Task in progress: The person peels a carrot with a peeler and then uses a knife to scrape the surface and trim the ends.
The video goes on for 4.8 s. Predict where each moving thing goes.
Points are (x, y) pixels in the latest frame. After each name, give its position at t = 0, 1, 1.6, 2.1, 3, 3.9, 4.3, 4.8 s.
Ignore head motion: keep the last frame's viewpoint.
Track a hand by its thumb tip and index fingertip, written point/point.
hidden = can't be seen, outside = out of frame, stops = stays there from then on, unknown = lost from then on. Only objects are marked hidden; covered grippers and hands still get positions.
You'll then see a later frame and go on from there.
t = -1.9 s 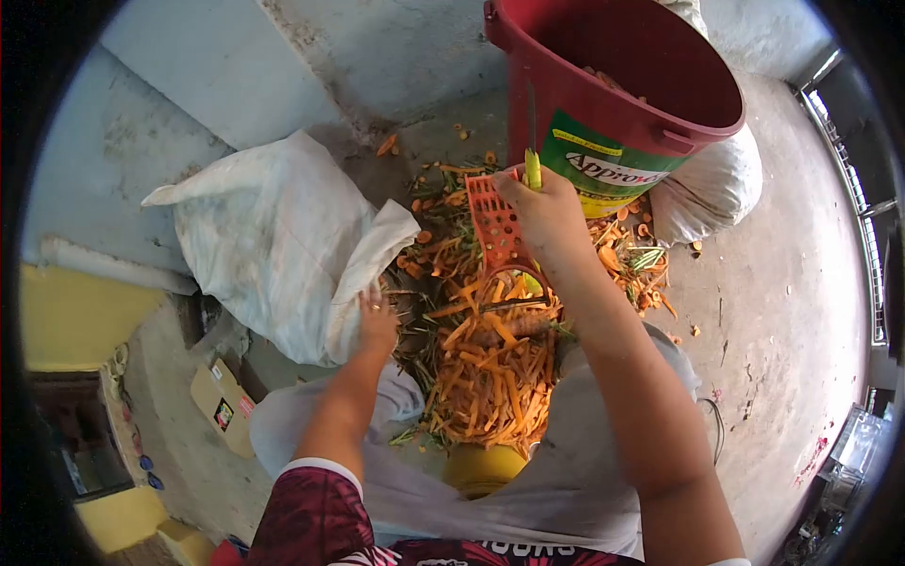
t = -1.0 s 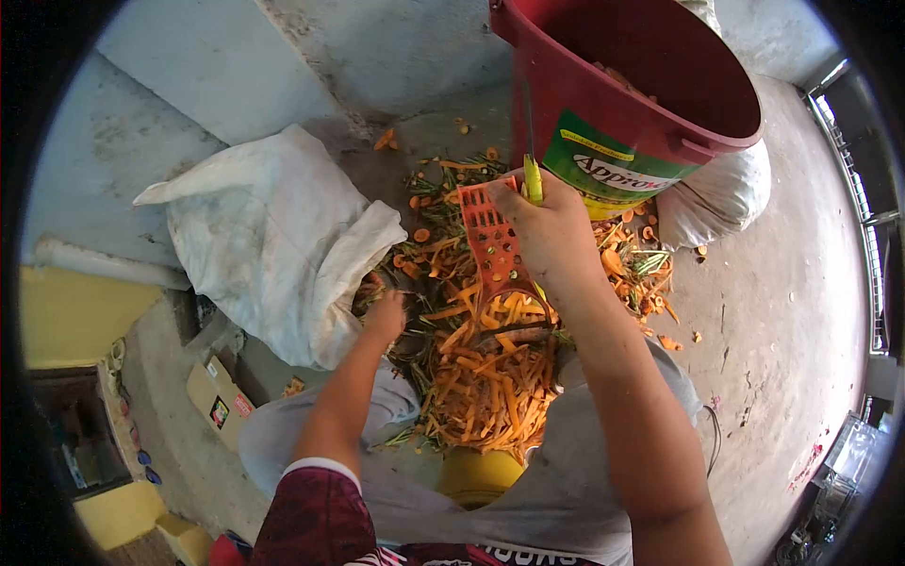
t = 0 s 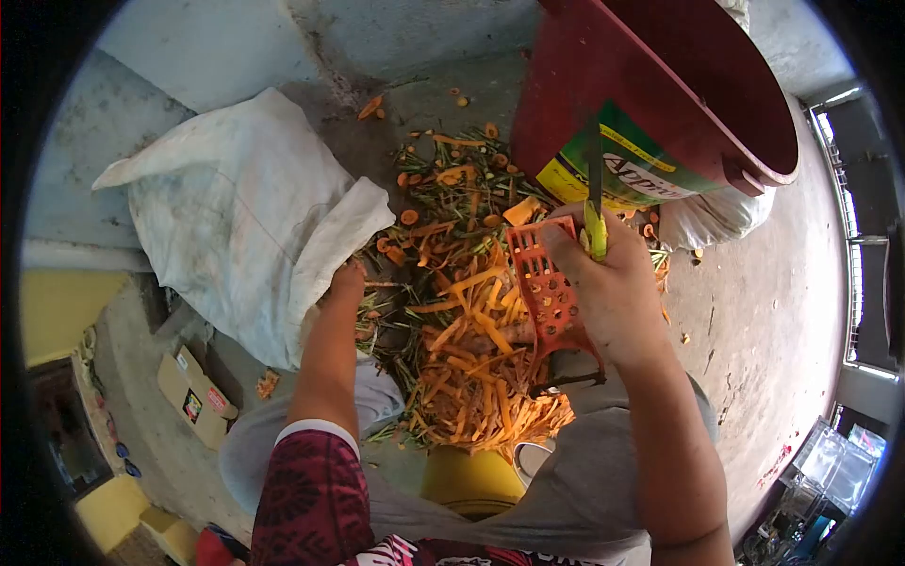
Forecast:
large carrot: hidden (413, 267) (417, 308) (418, 248) (425, 278) (475, 388) (281, 257) (244, 252)
orange plastic peeler-grater: (550, 287) (590, 266) (526, 297) (524, 319) (510, 310) (491, 326) (484, 331) (469, 324)
knife with yellow-green handle: (594, 205) (660, 172) (588, 209) (514, 245) (508, 247) (472, 266) (459, 274) (480, 246)
left hand: (355, 285)/(358, 268) (336, 203)/(410, 209) (411, 268)/(439, 266) (442, 315)/(411, 251) (434, 337)/(419, 274) (453, 397)/(450, 350) (266, 228)/(289, 227) (217, 228)/(238, 218)
right hand: (551, 229)/(565, 245) (608, 196)/(599, 207) (534, 229)/(524, 241) (510, 266)/(536, 262) (495, 271)/(507, 265) (495, 288)/(509, 283) (454, 299)/(480, 277) (451, 281)/(465, 273)

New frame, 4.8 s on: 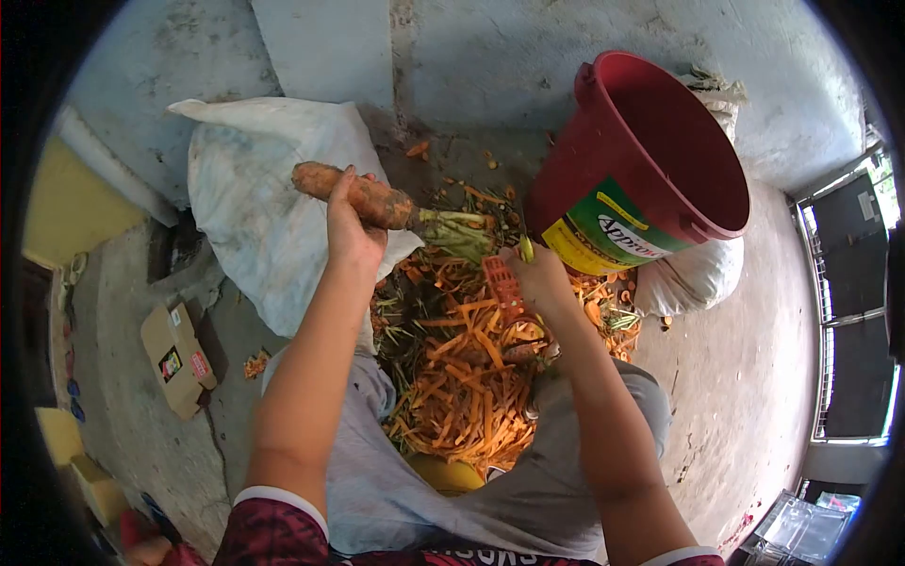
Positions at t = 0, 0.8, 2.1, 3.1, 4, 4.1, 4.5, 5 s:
large carrot: (361, 197) (422, 201) (432, 202) (449, 201) (472, 206) (466, 203) (449, 220) (475, 216)
orange plastic peeler-grater: (505, 291) (457, 286) (455, 299) (465, 318) (460, 317) (460, 317) (472, 308) (455, 314)
knife with yellow-green handle: (523, 239) (490, 234) (493, 255) (503, 268) (493, 266) (494, 268) (508, 253) (491, 274)
left hand: (356, 169)/(361, 174) (425, 181)/(431, 181) (444, 217)/(446, 186) (456, 225)/(463, 188) (483, 247)/(495, 195) (476, 240)/(484, 191) (446, 215)/(450, 197) (481, 247)/(488, 201)
right hand: (503, 255)/(507, 259) (463, 240)/(466, 249) (462, 266)/(457, 266) (462, 284)/(459, 290) (459, 285)/(453, 291) (460, 285)/(455, 290) (480, 268)/(477, 268) (456, 279)/(453, 282)

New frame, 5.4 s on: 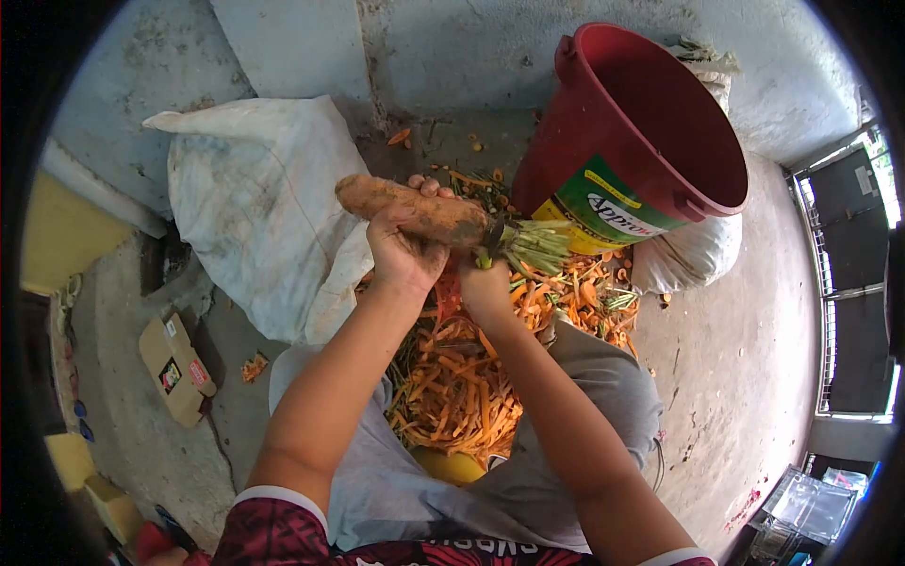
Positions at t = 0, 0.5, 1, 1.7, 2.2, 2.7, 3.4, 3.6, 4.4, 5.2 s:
large carrot: (417, 212) (424, 203) (427, 201) (435, 188) (434, 185) (429, 188) (415, 199) (416, 200) (435, 203) (456, 220)
orange plastic peeler-grater: (448, 297) (441, 304) (451, 296) (467, 277) (466, 282) (462, 282) (458, 290) (456, 292) stops
knife with yellow-green handle: (488, 248) (484, 253) (497, 240) (507, 230) (504, 233) (499, 235) (492, 238) (494, 239) (490, 249) hidden
left hand: (410, 211)/(417, 186) (441, 238)/(443, 183) (434, 194)/(434, 176) (421, 167)/(431, 164) (423, 167)/(428, 161) (419, 168)/(423, 166) (409, 203)/(414, 174) (419, 216)/(423, 176) (442, 236)/(449, 186) (459, 253)/(471, 204)
right hand: (458, 254)/(456, 253) (442, 264)/(435, 262) (465, 248)/(463, 248) (474, 244)/(472, 240) (478, 250)/(472, 246) (481, 234)/(479, 248) (465, 251)/(462, 253) (463, 251)/(459, 253) (453, 266)/(445, 276) (457, 254)/(445, 255)

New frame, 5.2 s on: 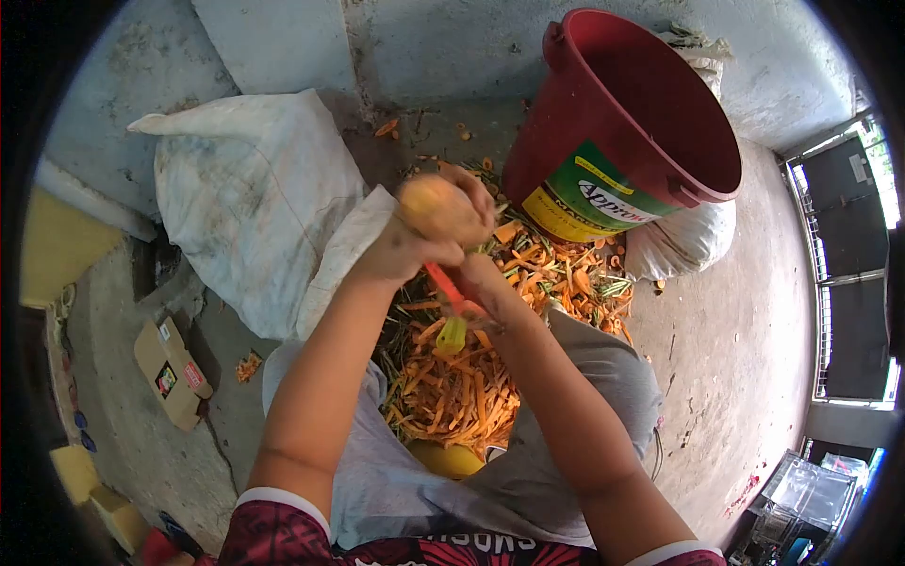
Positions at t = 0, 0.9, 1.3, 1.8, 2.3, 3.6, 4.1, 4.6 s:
large carrot: (441, 211) (447, 202) (393, 196) (430, 196) (460, 223) (457, 245) (459, 237) (461, 258)
orange plastic peeler-grater: (448, 290) (453, 290) (481, 251) (539, 182) (493, 173) (467, 196) (482, 185) (474, 199)
knife with yellow-green handle: hidden hidden (517, 213) (606, 152) (564, 141) (517, 155) (545, 155) (527, 164)
left hand: (445, 245)/(457, 193) (462, 234)/(479, 187) (366, 161)/(392, 171) (402, 160)/(440, 170) (444, 186)/(476, 190) (447, 186)/(477, 190) (446, 183)/(477, 192) (456, 194)/(487, 207)
right hand: (446, 245)/(434, 246) (455, 231)/(447, 224) (490, 215)/(494, 238) (568, 141)/(549, 150) (520, 130)/(505, 146) (491, 148)/(489, 165) (514, 142)/(506, 157) (511, 152)/(507, 163)

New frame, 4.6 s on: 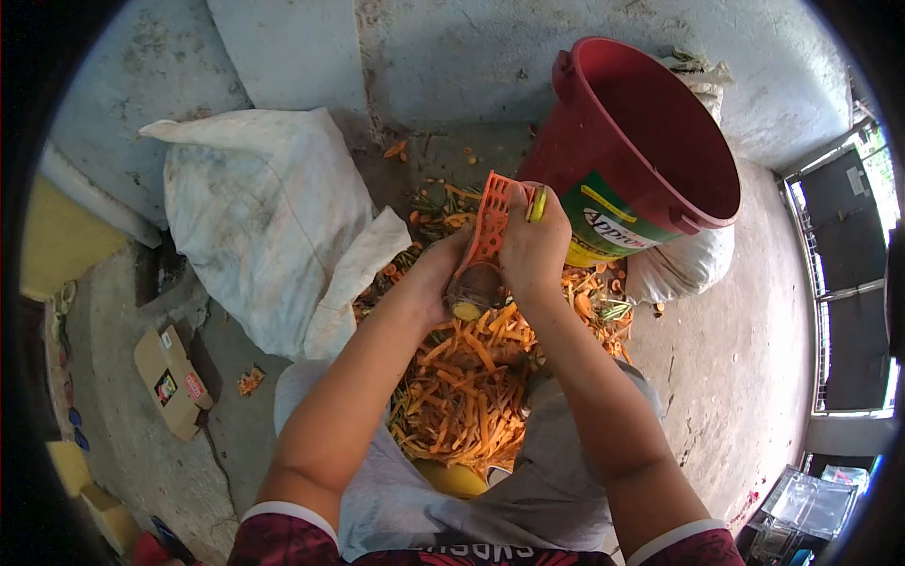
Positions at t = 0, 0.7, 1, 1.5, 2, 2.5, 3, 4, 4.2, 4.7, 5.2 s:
large carrot: (475, 284) (477, 291) (486, 290) (470, 286) (503, 323) (471, 293) (476, 280) (488, 291) (478, 273) (468, 262) (475, 289)
orange plastic peeler-grater: (489, 229) (494, 238) (522, 219) (502, 232) (618, 197) (486, 239) (593, 191) (619, 189) (575, 193) (508, 216) (486, 239)
knife with yellow-green handle: (540, 197) (551, 204) (573, 199) (564, 204) (658, 197) (543, 209) (648, 186) (671, 195) (647, 180) (571, 188) (536, 205)
left hand: (472, 223)/(500, 237) (477, 229)/(503, 242) (494, 241)/(512, 259) (477, 236)/(501, 248) (499, 274)/(514, 302) (472, 231)/(497, 245) (475, 244)/(499, 269) (481, 250)/(509, 286) (469, 243)/(502, 265) (466, 233)/(492, 241) (471, 233)/(497, 249)
right hand: (526, 185)/(521, 195) (524, 191)/(519, 203) (562, 190)/(564, 196) (536, 187)/(530, 196) (634, 186)/(631, 189) (514, 198)/(512, 207) (617, 176)/(612, 180) (647, 175)/(637, 179) (614, 164)/(599, 171) (533, 175)/(525, 184) (520, 199)/(527, 200)

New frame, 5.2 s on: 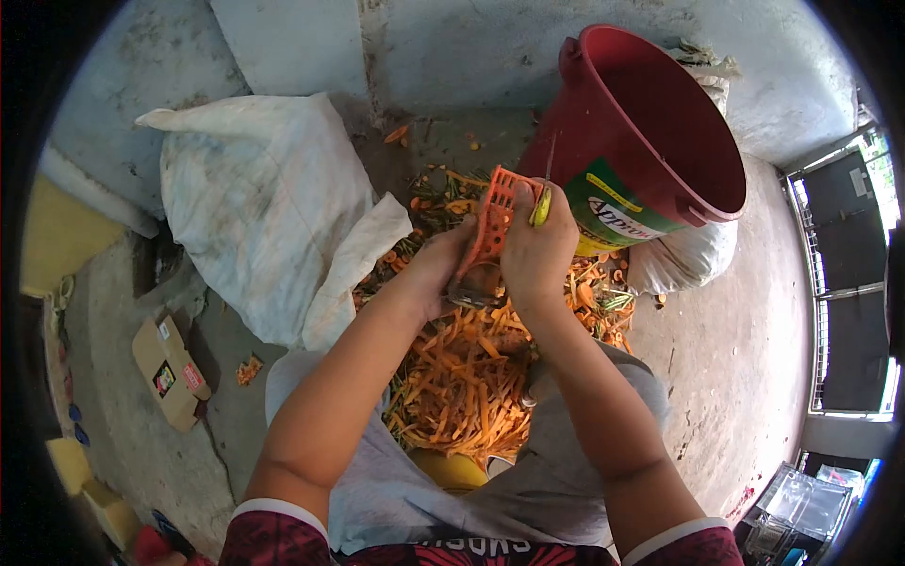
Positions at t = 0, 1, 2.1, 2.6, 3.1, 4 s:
large carrot: (479, 277) (479, 282) (469, 235) (477, 240) (467, 269) (461, 273)
orange plastic peeler-grater: (492, 225) (491, 223) (590, 165) (540, 186) (479, 212) (473, 214)
knife with yellow-green handle: (544, 191) (544, 196) (657, 159) (610, 163) (533, 181) (538, 186)
left hand: (476, 219)/(503, 236) (483, 223)/(506, 242) (493, 254)/(486, 235) (474, 206)/(500, 226) (466, 208)/(495, 223) (455, 205)/(483, 214)
right hand: (529, 184)/(535, 186) (526, 178)/(536, 181) (625, 140)/(614, 147) (569, 154)/(561, 169) (511, 171)/(510, 178) (504, 170)/(509, 173)

